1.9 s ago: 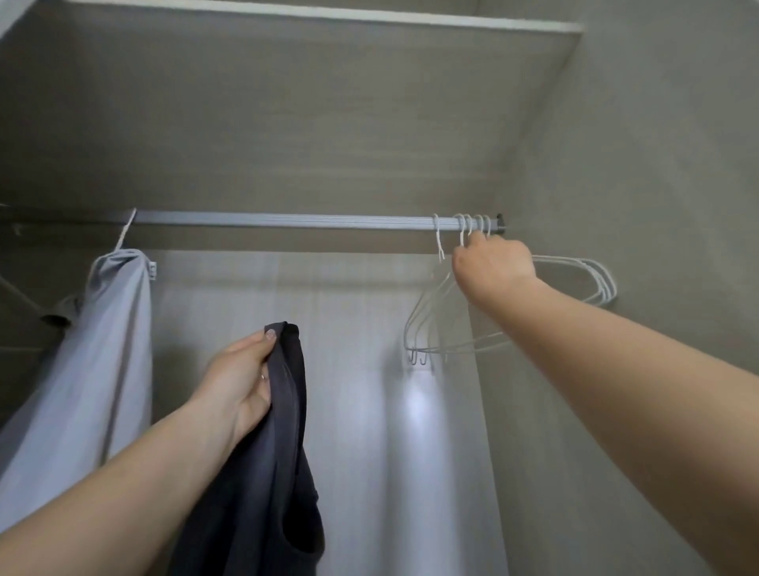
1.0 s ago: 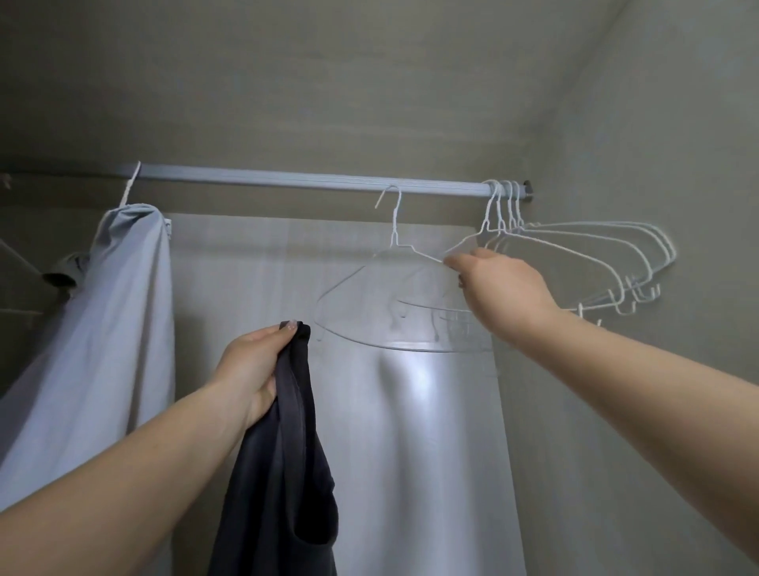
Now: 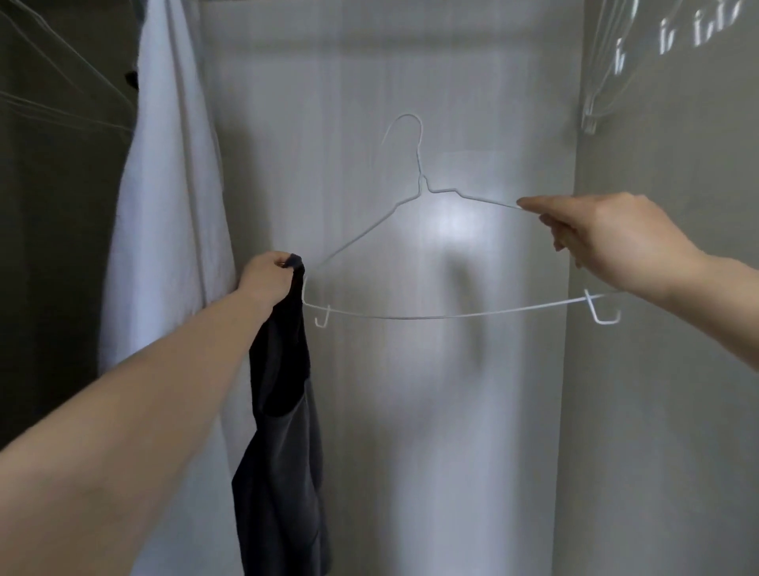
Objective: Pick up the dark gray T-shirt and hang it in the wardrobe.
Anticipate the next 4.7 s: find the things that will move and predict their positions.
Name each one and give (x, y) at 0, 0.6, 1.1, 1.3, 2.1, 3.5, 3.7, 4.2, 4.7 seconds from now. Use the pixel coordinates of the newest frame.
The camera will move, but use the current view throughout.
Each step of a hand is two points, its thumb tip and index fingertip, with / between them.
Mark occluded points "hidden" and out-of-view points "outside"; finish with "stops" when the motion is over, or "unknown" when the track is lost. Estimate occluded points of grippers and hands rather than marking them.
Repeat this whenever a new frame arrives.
dark gray T-shirt: (282, 439) (318, 434) (353, 418) (364, 415) (399, 443) (421, 463) (416, 450) (385, 364) (298, 236)
white wire hanger: (423, 194) (384, 244) (394, 257) (394, 249) (329, 274) (429, 281) (423, 268) (356, 192) (288, 31)
left hand: (289, 269)/(295, 263) (354, 262)/(362, 252) (403, 252)/(393, 271) (401, 241)/(393, 259) (336, 269)/(330, 289) (358, 290)/(327, 311) (361, 282)/(335, 301) (348, 221)/(350, 233) (284, 58)/(312, 90)
right hand: (564, 219)/(519, 196) (510, 257)/(465, 235) (526, 280)/(494, 257) (474, 345)/(440, 327) (497, 378)/(535, 375) (505, 343)/(489, 318) (494, 339)/(475, 334) (380, 231)/(369, 236) (265, 50)/(278, 70)

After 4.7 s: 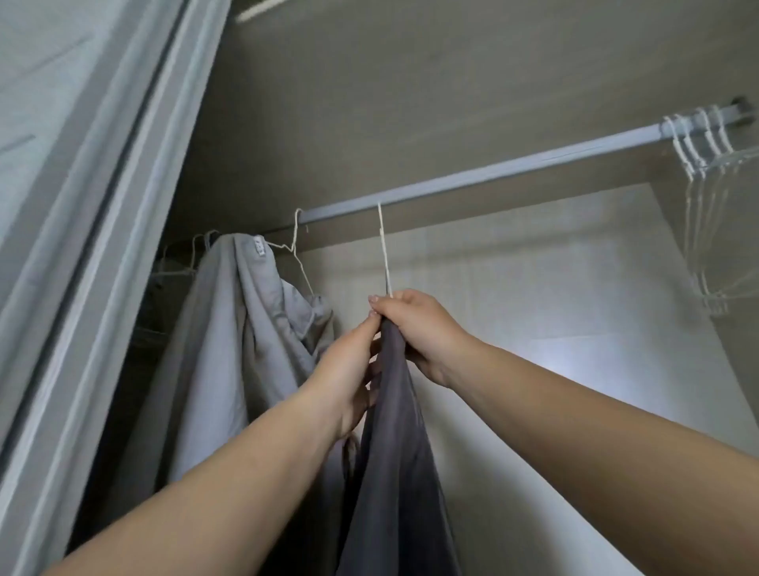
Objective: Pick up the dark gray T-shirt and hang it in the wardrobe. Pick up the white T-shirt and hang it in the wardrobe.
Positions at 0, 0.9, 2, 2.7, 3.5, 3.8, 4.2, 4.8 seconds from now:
dark gray T-shirt: (397, 475) (314, 394) outside hidden hidden hidden hidden hidden
white wire hanger: (389, 292) (302, 248) (349, 259) hidden hidden hidden hidden hidden
left hand: (384, 306)/(409, 324) (316, 287)/(319, 263) (182, 475)/(199, 447) unknown
right hand: (369, 301)/(379, 316) (292, 251)/(299, 269) (226, 486)/(221, 459) unknown

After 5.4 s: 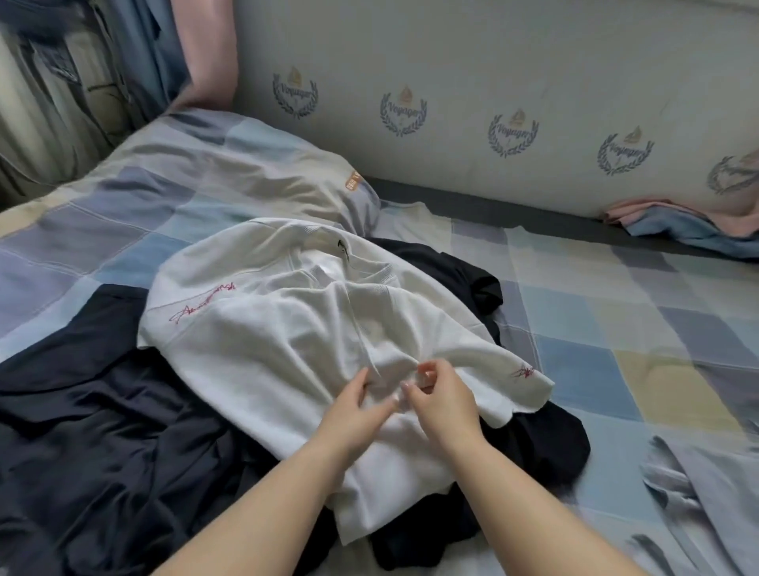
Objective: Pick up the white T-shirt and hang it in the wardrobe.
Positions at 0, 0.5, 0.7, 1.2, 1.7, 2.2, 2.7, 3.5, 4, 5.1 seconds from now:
left hand: (410, 394)/(391, 372) (383, 431)/(385, 448) (425, 496)/(427, 523) unknown
right hand: (405, 380)/(417, 366) (399, 484)/(394, 483) (411, 435)/(420, 402) unknown

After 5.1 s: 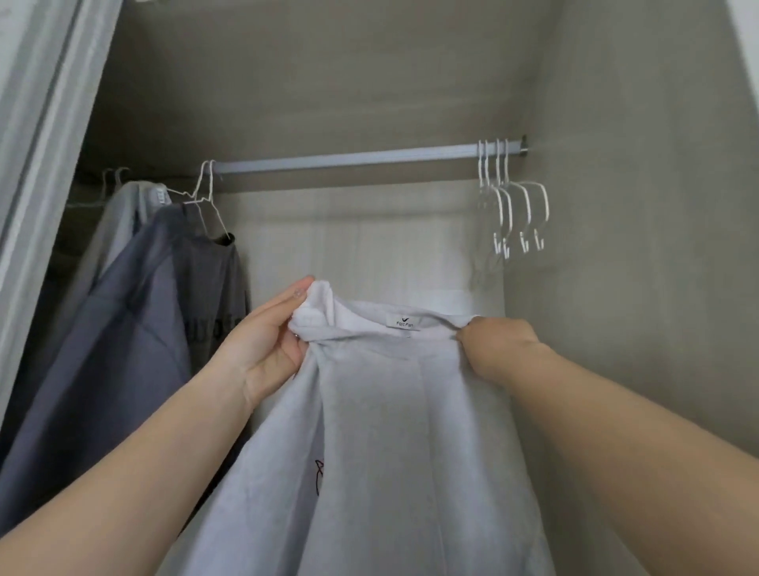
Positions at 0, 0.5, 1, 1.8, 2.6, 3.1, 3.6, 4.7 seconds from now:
white T-shirt with red script: (379, 451) (381, 362) (314, 335) (356, 336) (225, 475) (214, 508) (280, 495) (299, 507)
white wire hanger: (482, 188) (482, 188) (481, 166) (438, 164) (350, 289) (340, 298) (306, 348) (273, 357)
left hand: (309, 291)/(321, 278) (331, 225)/(334, 216) (334, 231)/(335, 218) (343, 241)/(349, 228) (256, 346)/(271, 348) (236, 361)/(245, 368) (292, 351)/(309, 353) (276, 353)/(280, 362)
right hand: (477, 340)/(466, 333) (434, 255)/(413, 243) (456, 216)/(449, 204) (480, 170)/(475, 163) (425, 311)/(397, 288) (413, 329)/(388, 307) (382, 365)/(354, 347) (364, 449)/(382, 442)

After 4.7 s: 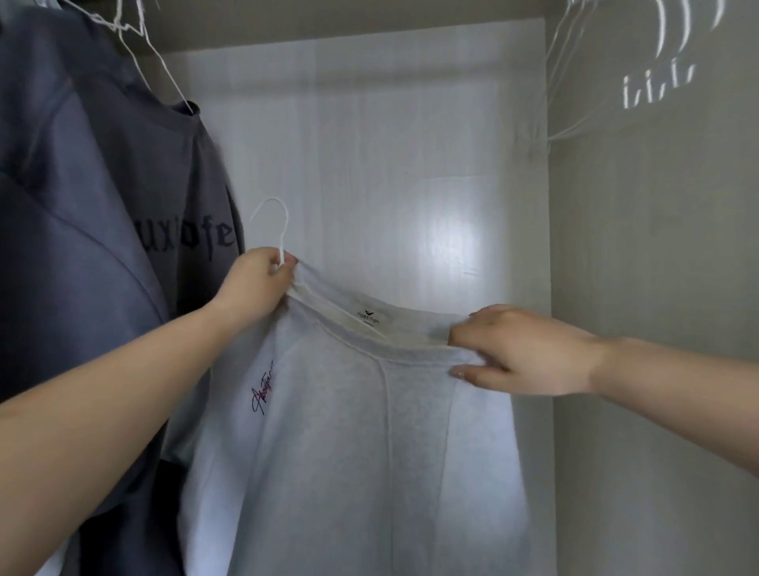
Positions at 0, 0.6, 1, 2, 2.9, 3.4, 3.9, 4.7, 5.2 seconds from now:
white T-shirt with red script: (362, 445) (394, 451) (411, 444) (368, 397) (191, 176) (152, 160) (137, 193) (212, 333) hidden
white wire hanger: (282, 267) (363, 265) (400, 265) (335, 219) outside outside (102, 3) outside hidden
left hand: (289, 261)/(295, 272) (363, 245)/(364, 251) (336, 280)/(327, 283) (312, 216)/(324, 234) outside (116, 6)/(137, 5) (109, 26)/(114, 8) unknown
right hand: (448, 369)/(472, 358) (425, 307)/(421, 308) (470, 306)/(478, 315) (408, 284)/(392, 270) outside unknown

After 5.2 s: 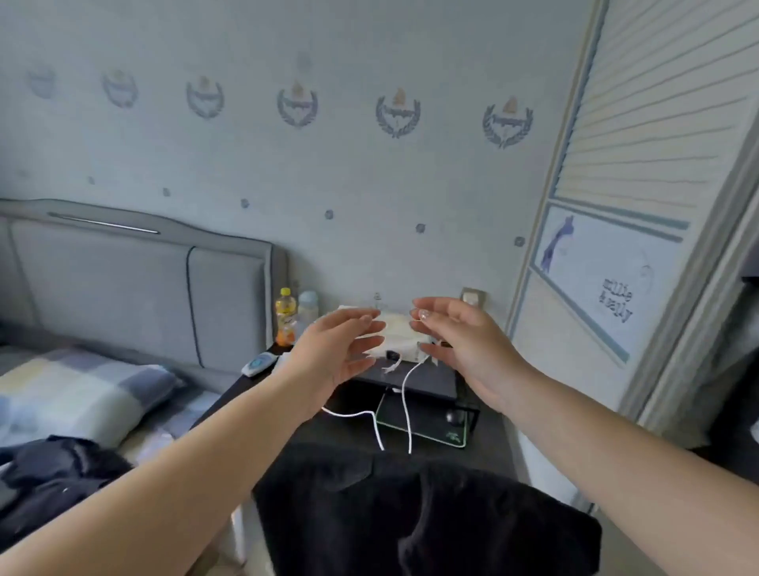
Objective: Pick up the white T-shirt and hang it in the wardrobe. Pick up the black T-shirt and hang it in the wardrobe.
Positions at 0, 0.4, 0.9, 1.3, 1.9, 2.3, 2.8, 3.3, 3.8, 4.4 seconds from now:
left hand: (369, 320)/(382, 317) outside outside outside unknown
right hand: (419, 314)/(410, 306) (10, 461)/outside outside outside outside unknown

